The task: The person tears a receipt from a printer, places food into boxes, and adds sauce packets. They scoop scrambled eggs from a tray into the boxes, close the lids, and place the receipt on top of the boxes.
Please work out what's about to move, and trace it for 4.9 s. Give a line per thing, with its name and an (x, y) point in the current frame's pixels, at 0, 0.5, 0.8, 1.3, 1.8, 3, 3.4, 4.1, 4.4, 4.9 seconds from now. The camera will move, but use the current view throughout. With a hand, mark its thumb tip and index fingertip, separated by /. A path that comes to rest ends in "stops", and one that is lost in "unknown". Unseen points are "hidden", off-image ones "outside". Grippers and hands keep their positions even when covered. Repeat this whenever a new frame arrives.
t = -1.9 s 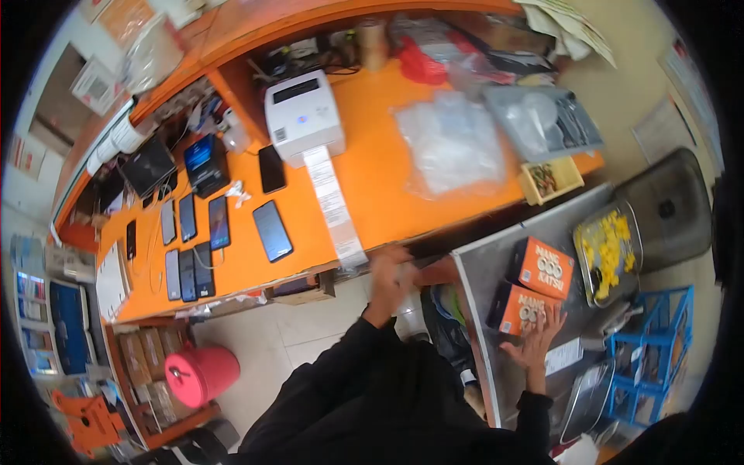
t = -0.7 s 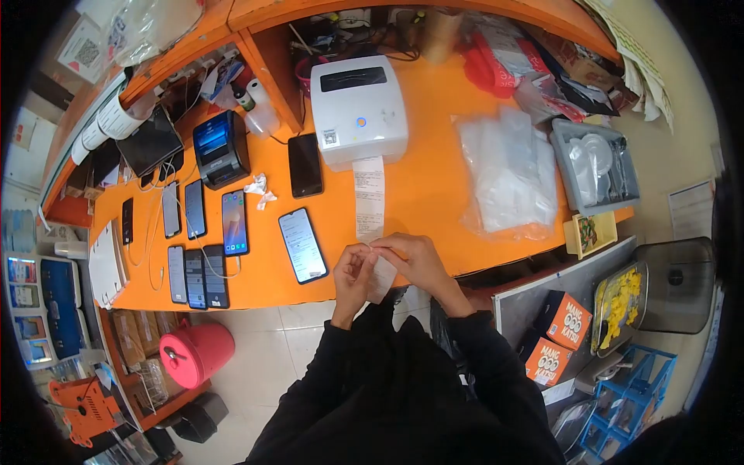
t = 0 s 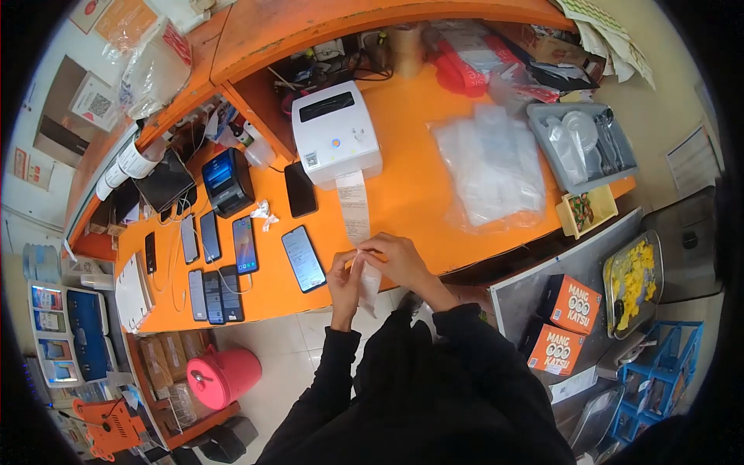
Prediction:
orange Mang Katsu box: (572, 305) (572, 305) (572, 305) (593, 305) (598, 308) (641, 370) (641, 370) (641, 370) (641, 370) hidden
orange Mang Katsu box: (552, 349) (552, 349) (552, 349) (552, 349) (552, 349) (552, 349) (587, 356) (598, 300) (604, 300) (591, 297)
long white printed label strip: (358, 230) (378, 237) stops
small white label sticker: hidden (438, 226) (589, 313) (598, 365) (588, 320) (586, 318) (586, 318) hidden hidden hidden
white paper receipt: (573, 385) (573, 385) (573, 385) (573, 385) (573, 385) (573, 385) (573, 385) (571, 374) (548, 319) (543, 320)
left hand: (362, 259)/(362, 253) (351, 273)/(322, 269) (547, 313)/(561, 302) (571, 320)/(591, 311) (565, 311)/(586, 300) (572, 324)/(580, 303) (560, 358)/(566, 323) (570, 312)/(599, 279) (577, 314)/(608, 277) (565, 302)/(592, 270)
right hand: (366, 257)/(366, 246) (450, 228)/(447, 224) (588, 324)/(586, 319) (589, 374)/(593, 367) (575, 323)/(583, 320) (584, 365)/(596, 362) (591, 377)/(597, 372) (562, 375)/(577, 375) (549, 314)/(566, 311) (649, 341)/(653, 345)

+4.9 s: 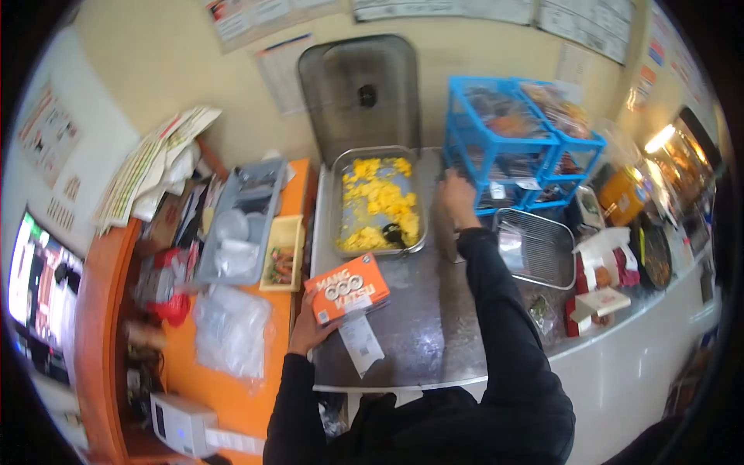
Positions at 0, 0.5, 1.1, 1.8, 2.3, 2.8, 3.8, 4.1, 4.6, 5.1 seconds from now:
black pen: hidden hidden (388, 332) (430, 317) (431, 311) stops
white and red chicken box: (595, 310) (595, 310) (595, 310) (595, 310) (595, 310) (595, 310) (595, 310) (591, 309) (503, 343) (463, 343)
clear plastic bag: hidden hidden hidden hidden hidden hidden (548, 322) (582, 308) stops
left hand: (339, 325)/(315, 289) (342, 324)/(311, 289) (381, 379)/(368, 361) (349, 401)/(341, 388) (243, 450)/(237, 451) (255, 449)/(255, 446) (545, 354)/(544, 346) (576, 320)/(570, 312) (472, 358)/(468, 352) (523, 341)/(518, 325)
right hand: (443, 183)/(453, 173) (443, 175)/(446, 167) (385, 325)/(381, 329) (412, 332)/(423, 314) (287, 402)/(283, 394) (268, 447)/(258, 439) (614, 348)/(615, 341) (611, 313)/(609, 313) (548, 345)/(547, 337) (632, 250)/(632, 247)

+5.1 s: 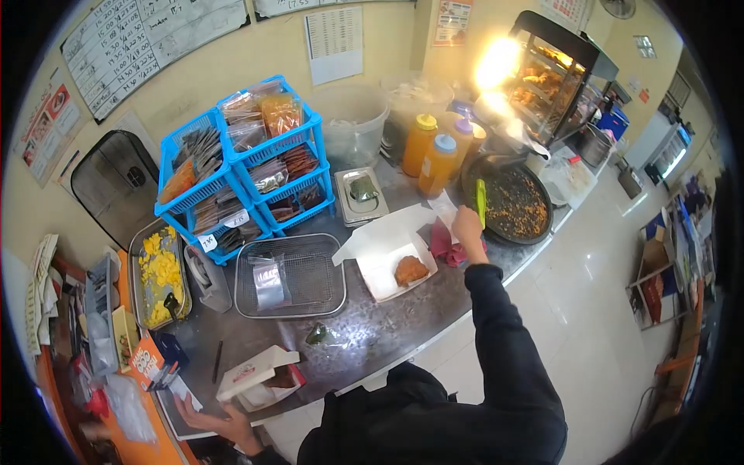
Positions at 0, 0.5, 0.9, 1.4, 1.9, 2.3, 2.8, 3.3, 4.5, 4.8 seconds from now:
white paper receipt: (445, 213) (460, 211) (414, 280) (288, 358) (246, 391) (237, 376) (229, 320) (209, 292) (235, 348) (225, 380)
left hand: (221, 402)/(187, 394) (405, 313)/(408, 308) (386, 298)/(406, 278) (275, 375)/(275, 324) (206, 410)/(221, 362) (193, 395)/(214, 344) (184, 339)/(209, 290) (169, 303)/(196, 268) (195, 357)/(215, 316) (188, 394)/(202, 353)
right hand: (459, 216)/(459, 212) (472, 201)/(475, 200) (440, 279)/(435, 275) (348, 331)/(346, 334) (340, 367)/(330, 361) (280, 402)/(268, 399) (350, 109)/(346, 109) (360, 133)/(357, 128) (395, 262)/(383, 259) (259, 258)/(252, 256)

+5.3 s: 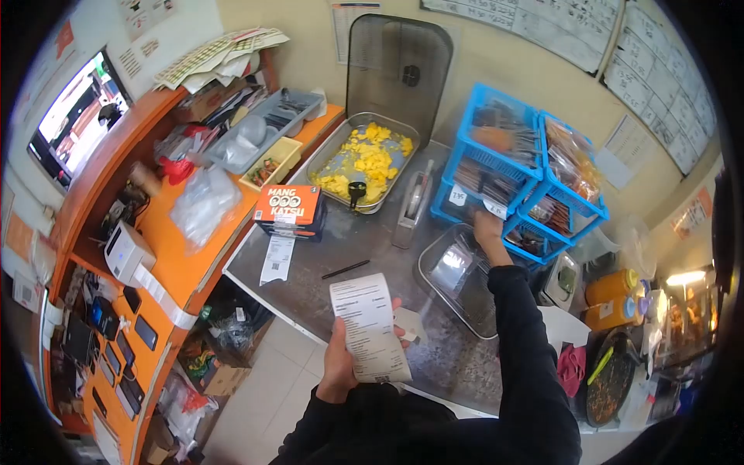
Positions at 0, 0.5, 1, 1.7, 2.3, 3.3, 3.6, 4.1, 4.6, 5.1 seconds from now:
white and red chicken box: (563, 330) (563, 330) (563, 330) (563, 330) (563, 330) (563, 330) (563, 330) (551, 342) (549, 341) (545, 341)
white paper receipt: (369, 328) (392, 327) (438, 330) (427, 309) (416, 296) (447, 324) (477, 339) (510, 323) (513, 333) (511, 328)
small clear sauce packet: hidden (474, 227) (546, 342) hidden hidden hidden hidden hidden hidden hidden
dark sauce packet: hidden hidden hidden hidden hidden (552, 326) (543, 331) (531, 336) stops
left hand: (333, 312)/(378, 295) (349, 307)/(403, 292) (402, 307)/(451, 300) (391, 285)/(438, 277) (374, 275)/(426, 263) (411, 301)/(455, 292) (472, 328)/(490, 315) (514, 344)/(507, 334) stops
right hand: (476, 217)/(477, 219) (490, 227)/(492, 226) (561, 340)/(559, 336) (462, 224)/(461, 220) (459, 212)/(460, 207) (577, 314)/(572, 309) (532, 341)/(534, 328) (514, 356)/(525, 340) (519, 359)/(528, 341) (532, 371)/(544, 350)

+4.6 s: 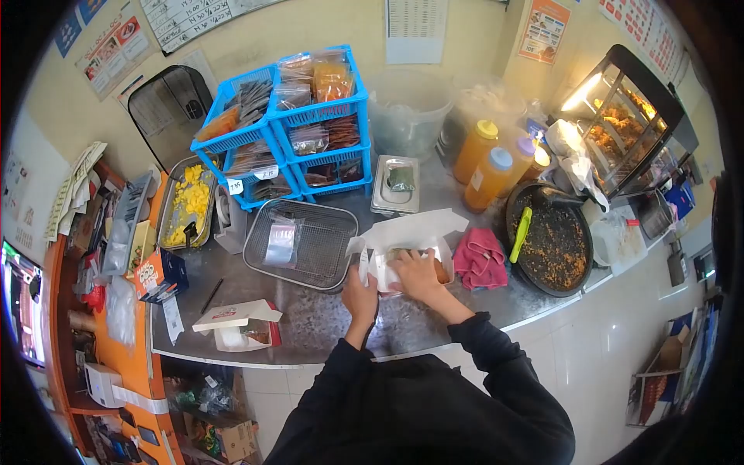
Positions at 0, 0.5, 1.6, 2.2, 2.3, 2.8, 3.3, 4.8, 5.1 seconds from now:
white paper receipt: (364, 266) (362, 262) (363, 265) (175, 327) (146, 321) (164, 271) (190, 262) (149, 262) (191, 256)
black scoop: (189, 230) (189, 230) (189, 230) (189, 230) (189, 230) (187, 221) (176, 221) (277, 229) (385, 279)
clear plastic bag: hidden hidden hidden (274, 309) (230, 278) (211, 284) stops
left hand: (370, 274)/(362, 269) (369, 272)/(360, 266) (370, 272)/(361, 266) (166, 314)/(170, 298) (139, 313)/(138, 301) (169, 277)/(169, 262) (187, 264)/(189, 259) (138, 260)/(152, 240) (180, 251)/(196, 230)
right hand: (395, 286)/(392, 263) (421, 289)/(422, 261) (447, 262)/(450, 254) (241, 270)/(239, 269) (192, 253)/(197, 255) (189, 215)/(190, 213) (184, 224)/(179, 222) (287, 258)/(293, 246) (387, 312)/(386, 301)

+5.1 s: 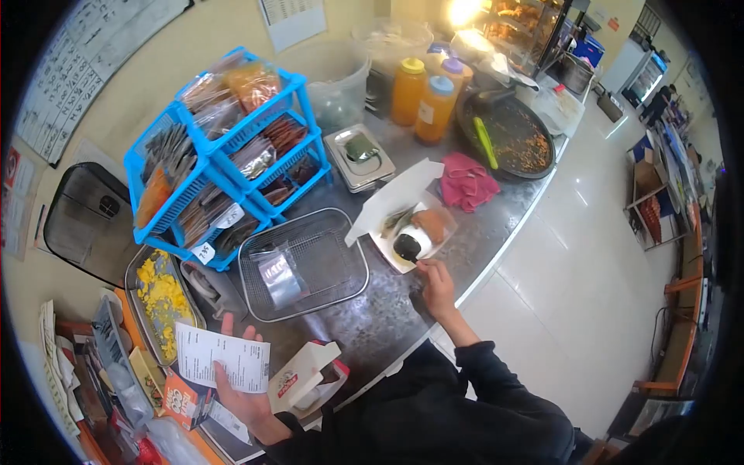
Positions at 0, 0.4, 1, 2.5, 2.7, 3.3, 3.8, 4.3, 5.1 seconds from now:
white paper receipt: (223, 358) (247, 351) (197, 392) (159, 406) (145, 393) (156, 374) stops
black scoop: (407, 246) (405, 253) (324, 261) (152, 327) (158, 339) (160, 354) (165, 293) (158, 357) (154, 333)
left hand: (211, 362)/(206, 327) (231, 354)/(220, 317) (176, 403)/(172, 371) (153, 414)/(150, 396) (139, 395)/(136, 379) (146, 372)/(148, 362) stops
right hand: (428, 273)/(423, 264) (427, 278)/(424, 271) (353, 271)/(347, 263) (163, 321)/(157, 323) (171, 339)/(165, 340) (165, 353)/(161, 351) (175, 311)/(171, 307) (161, 354)/(161, 356) (153, 325)/(154, 326)

